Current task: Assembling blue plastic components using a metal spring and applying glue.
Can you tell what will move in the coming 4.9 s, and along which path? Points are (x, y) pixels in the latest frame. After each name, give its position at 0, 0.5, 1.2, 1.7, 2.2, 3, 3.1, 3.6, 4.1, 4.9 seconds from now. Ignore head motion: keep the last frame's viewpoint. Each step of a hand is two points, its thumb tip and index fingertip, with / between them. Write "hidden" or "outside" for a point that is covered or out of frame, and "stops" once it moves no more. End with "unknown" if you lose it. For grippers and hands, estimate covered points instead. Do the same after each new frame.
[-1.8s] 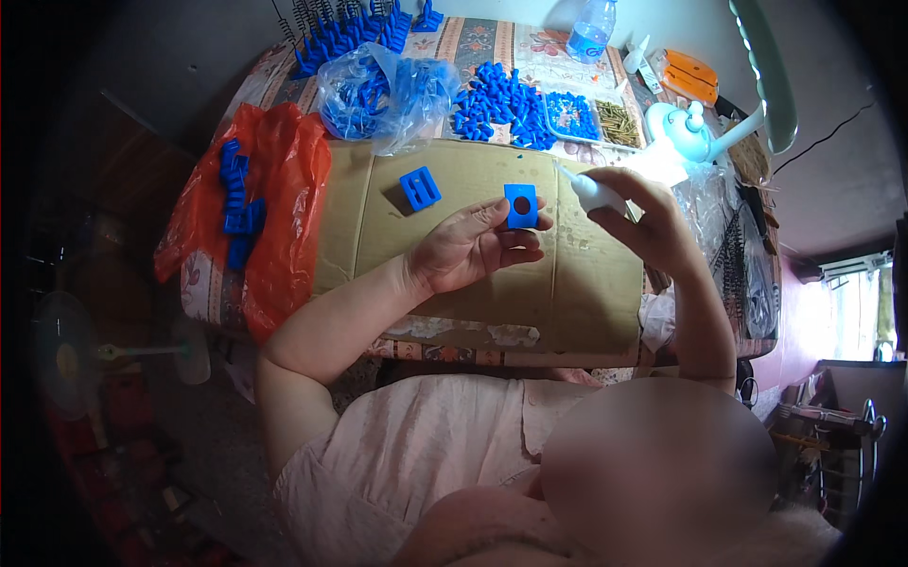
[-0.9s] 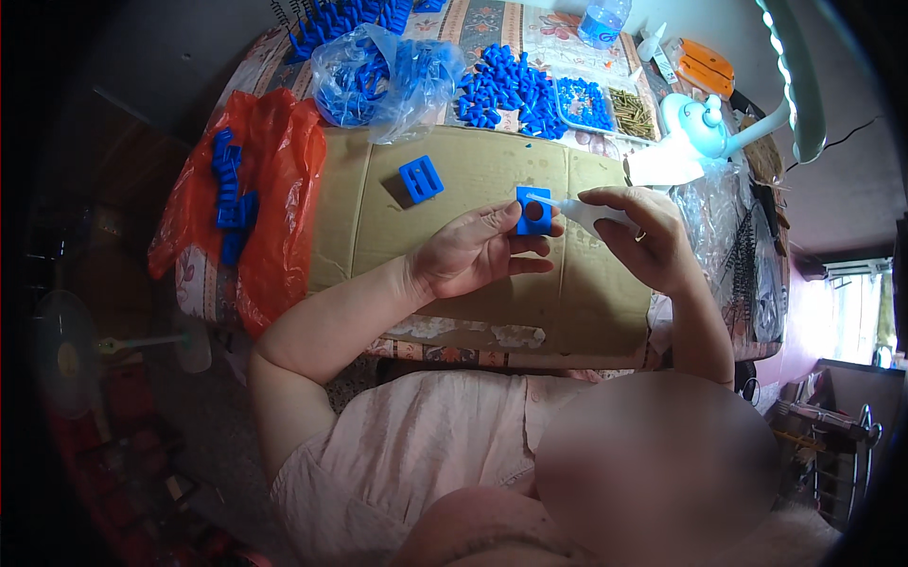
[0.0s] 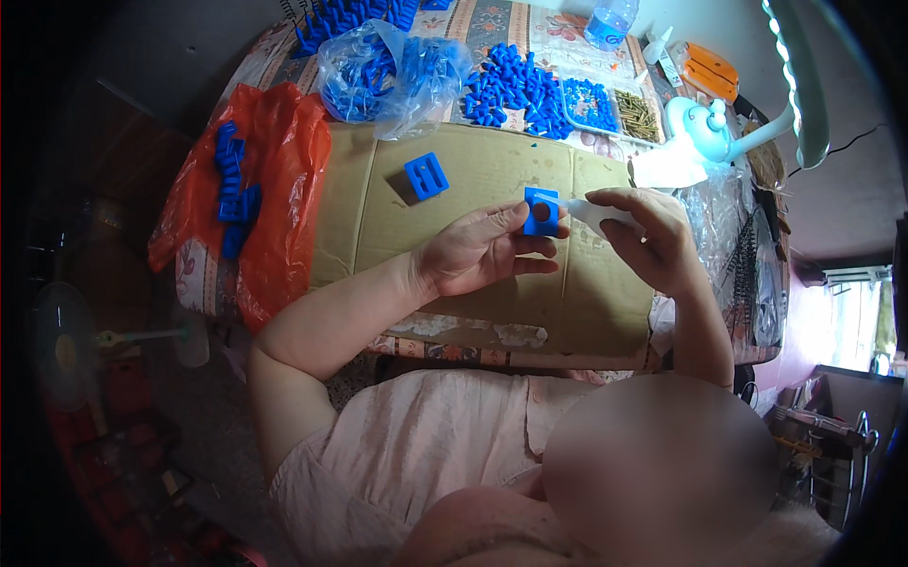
blue plastic plate with round hole: (541, 211) (535, 205) (533, 203) (533, 201) (533, 201) (529, 197) (529, 196) (524, 190) stops
small white glue bottle: (604, 218) (617, 212) (616, 213) (605, 233) (606, 235) (615, 227) (622, 224) (629, 192) (640, 154) (618, 156)
left hand: (520, 200)/(560, 214) (514, 192)/(558, 204) (510, 190)/(553, 202) (505, 191)/(550, 200) (509, 192)/(550, 200) (502, 187)/(547, 193) (503, 185)/(548, 192) (500, 180)/(543, 186) stops
right hand: (606, 230)/(597, 200) (618, 221)/(611, 191) (618, 220)/(608, 195) (609, 239)/(597, 210) (609, 244)/(597, 215) (620, 235)/(604, 210) (626, 233)/(610, 205) (652, 194)/(619, 151) (656, 165)/(643, 132) (621, 167)/(625, 142)

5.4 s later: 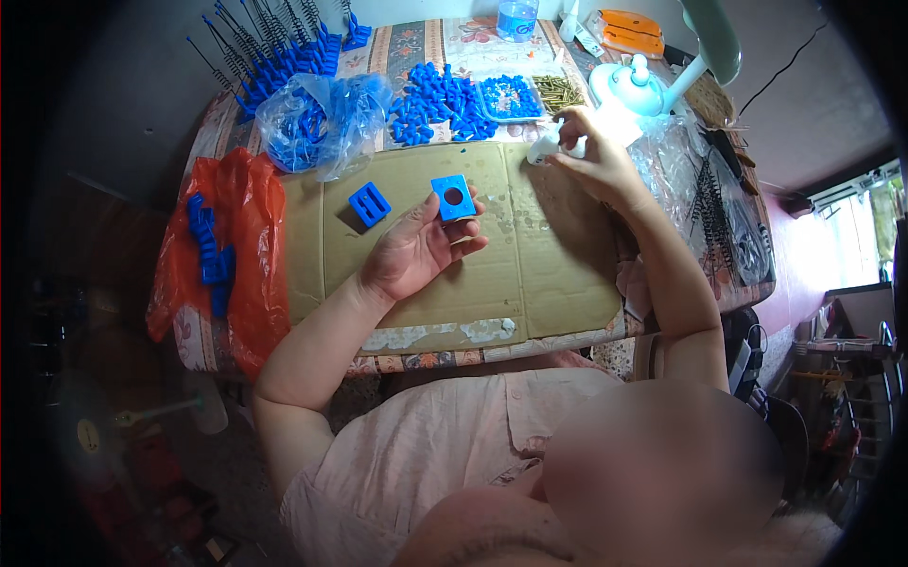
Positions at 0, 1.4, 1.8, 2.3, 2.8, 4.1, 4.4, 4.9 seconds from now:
blue plastic plate with round hole: (453, 197) (477, 226) (506, 187) (508, 185) (505, 187) (511, 184) (516, 181) (520, 176)
blue slotted plastic block: (370, 204) (370, 204) (370, 204) (376, 211) (443, 220) (439, 198) (444, 200) (472, 219)
left hand: (427, 191)/(471, 189) (440, 211)/(493, 212) (427, 204)/(448, 215) (388, 217)/(371, 179) (457, 239)/(459, 204) (440, 220)/(440, 184) (444, 223)/(448, 197) (472, 241)/(472, 207)
right hand: (552, 158)/(558, 123) (501, 233)/(457, 212) (532, 193)/(484, 173) (532, 192)/(496, 179) (524, 192)/(493, 179) (533, 183)/(488, 177) (541, 177)/(488, 179) (543, 176)/(504, 169)

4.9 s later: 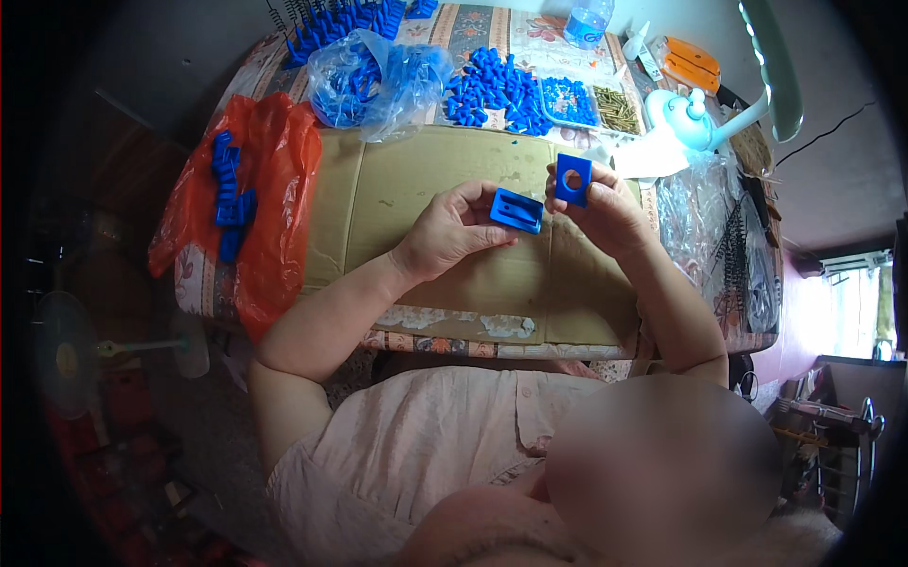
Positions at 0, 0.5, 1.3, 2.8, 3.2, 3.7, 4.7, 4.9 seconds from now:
blue plastic plate with round hole: (572, 180) (537, 216) (527, 226) stops
left hand: (512, 234)/(517, 200) (521, 246)/(520, 210) (522, 247)/(524, 214) stops
right hand: (596, 185)/(556, 170) (554, 239)/(548, 200) (543, 248)/(534, 213) stops

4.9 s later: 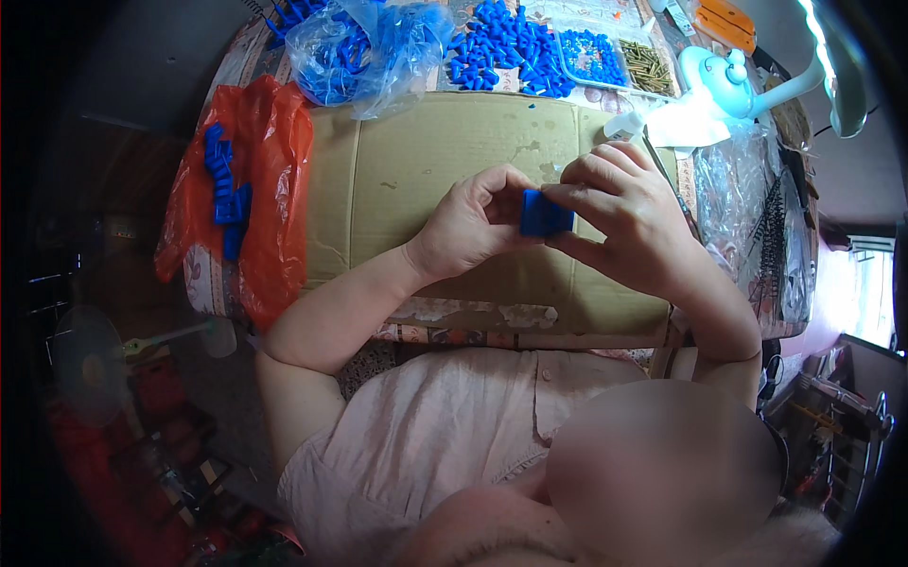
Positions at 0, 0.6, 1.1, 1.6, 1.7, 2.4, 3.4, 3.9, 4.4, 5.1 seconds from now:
blue plastic plate with round hole: (546, 213) (547, 213) (547, 213) (547, 215) (548, 212) (548, 208) (547, 209) (547, 209) (546, 209) (535, 197)
left hand: (541, 237)/(543, 196) (541, 238)/(542, 195) (539, 237)/(542, 197) (538, 238)/(540, 200) (540, 234)/(541, 197) (540, 228)/(541, 194) (542, 227)/(540, 194) (541, 229)/(541, 194) (539, 230)/(539, 195) (533, 222)/(527, 183)
right hand: (563, 236)/(556, 200) (566, 236)/(556, 202) (568, 237)/(557, 204) (562, 236)/(562, 205) (563, 234)/(563, 203) (566, 229)/(560, 199) (563, 232)/(558, 200) (564, 233)/(558, 202) (561, 231)/(554, 203) (579, 219)/(570, 178)

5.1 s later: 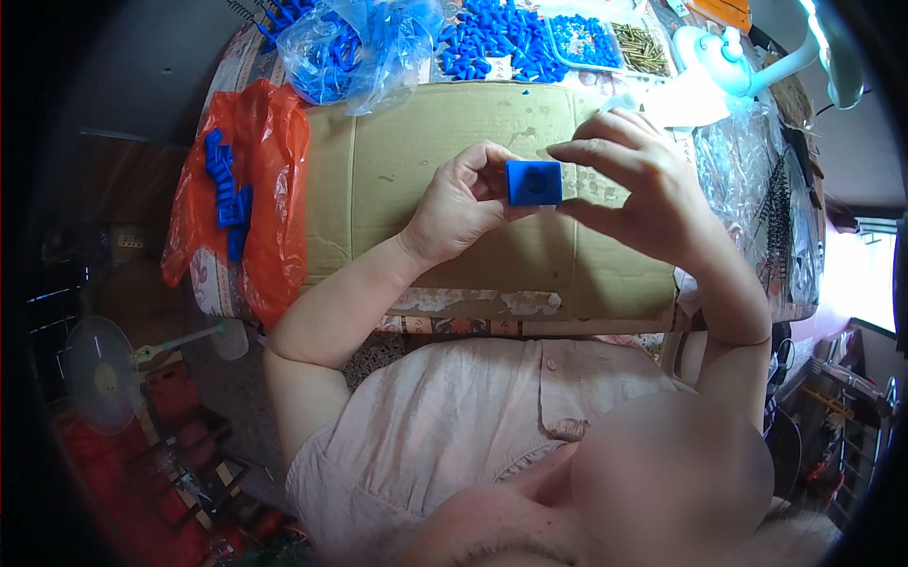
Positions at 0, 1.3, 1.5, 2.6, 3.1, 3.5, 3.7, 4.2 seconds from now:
right hand: (577, 203)/(565, 161) (551, 195)/(552, 181) (547, 190)/(552, 179) (547, 186)/(557, 173) (547, 183)/(561, 173) (544, 180)/(559, 170) (544, 180)/(559, 170) (554, 165)/(559, 158)

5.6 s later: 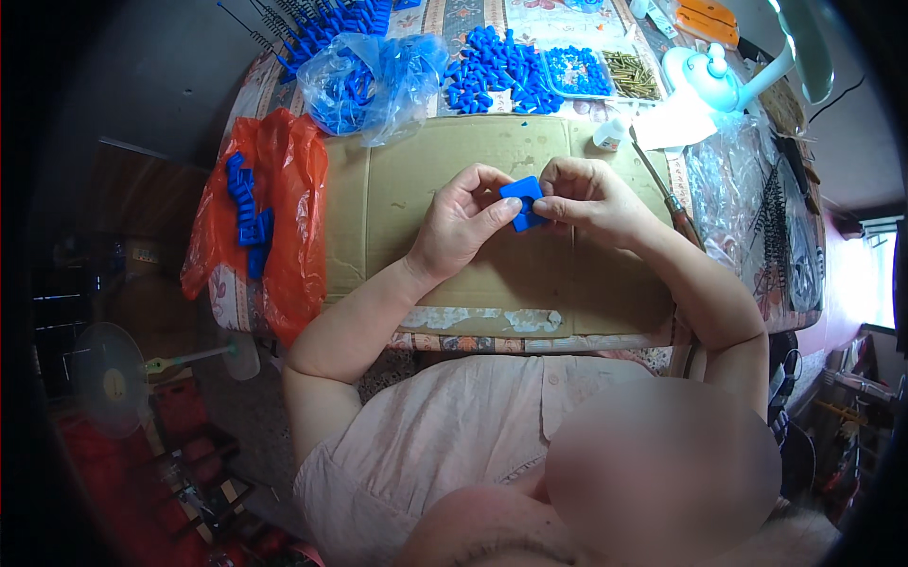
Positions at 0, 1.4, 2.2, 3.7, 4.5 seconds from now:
blue plastic plate with round hole: (525, 203) (524, 207) (526, 205) (514, 181) (524, 191)
blue slotted plastic block: (526, 207) (524, 199) (526, 206) (514, 182) (524, 193)
left hand: (515, 202)/(517, 184) (515, 214)/(516, 197) (516, 201)/(516, 194) (499, 183)/(508, 161) (512, 197)/(517, 175)
right hand: (537, 205)/(549, 205) (541, 224)/(554, 216) (539, 205)/(550, 216) (543, 194)/(541, 195) (539, 204)/(545, 215)

